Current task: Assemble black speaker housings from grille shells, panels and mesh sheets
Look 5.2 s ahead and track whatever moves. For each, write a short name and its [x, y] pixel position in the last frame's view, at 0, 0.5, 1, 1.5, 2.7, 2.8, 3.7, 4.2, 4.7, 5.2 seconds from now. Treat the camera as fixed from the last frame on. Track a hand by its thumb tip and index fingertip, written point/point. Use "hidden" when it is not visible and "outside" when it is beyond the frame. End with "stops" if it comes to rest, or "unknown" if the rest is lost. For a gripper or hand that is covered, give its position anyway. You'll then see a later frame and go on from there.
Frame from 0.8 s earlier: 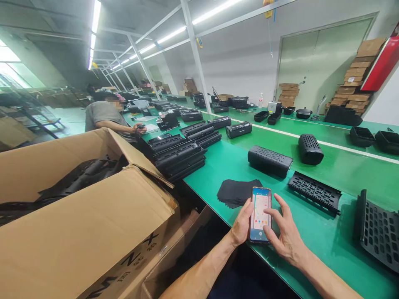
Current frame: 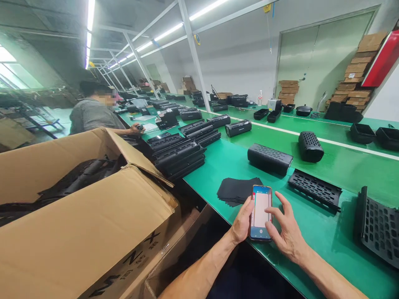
right hand: [267, 222]/[263, 212] [269, 218]/[266, 212] [267, 221]/[264, 212] [267, 220]/[266, 207] [275, 211]/[276, 196] [274, 211]/[275, 196] [272, 211]/[273, 196] [272, 211]/[273, 196] [272, 211]/[274, 195] [269, 214]/[270, 195]

